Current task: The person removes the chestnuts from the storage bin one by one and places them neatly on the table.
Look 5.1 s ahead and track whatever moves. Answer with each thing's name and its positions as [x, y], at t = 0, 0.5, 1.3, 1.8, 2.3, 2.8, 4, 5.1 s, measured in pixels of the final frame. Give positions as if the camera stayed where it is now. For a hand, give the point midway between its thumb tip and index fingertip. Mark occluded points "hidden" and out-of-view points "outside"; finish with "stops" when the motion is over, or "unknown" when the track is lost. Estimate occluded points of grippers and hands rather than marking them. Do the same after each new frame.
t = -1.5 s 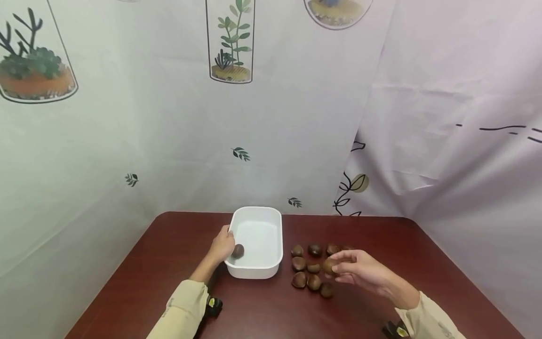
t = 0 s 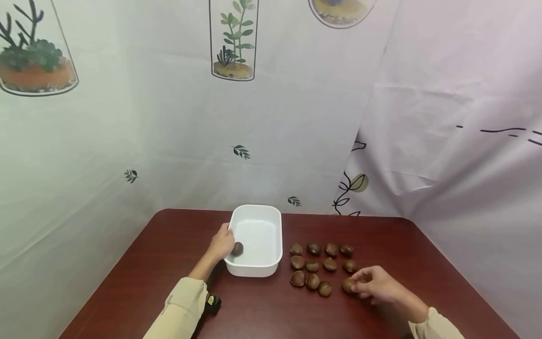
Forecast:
dark brown chestnut: [237, 249] [237, 249] [237, 249] [237, 249] [237, 250] [243, 249] [317, 289] [361, 285]
right hand: [350, 289] [338, 268] [238, 244] [231, 250] [228, 253] [236, 250] [312, 289] [360, 284]

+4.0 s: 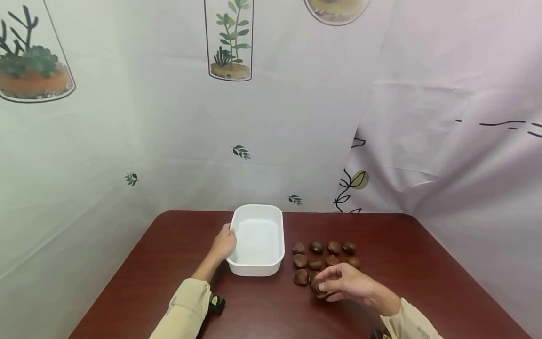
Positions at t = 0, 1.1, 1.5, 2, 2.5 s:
dark brown chestnut: [319, 287] [364, 283] [372, 281] stops
right hand: [314, 287] [363, 282] [372, 282] stops

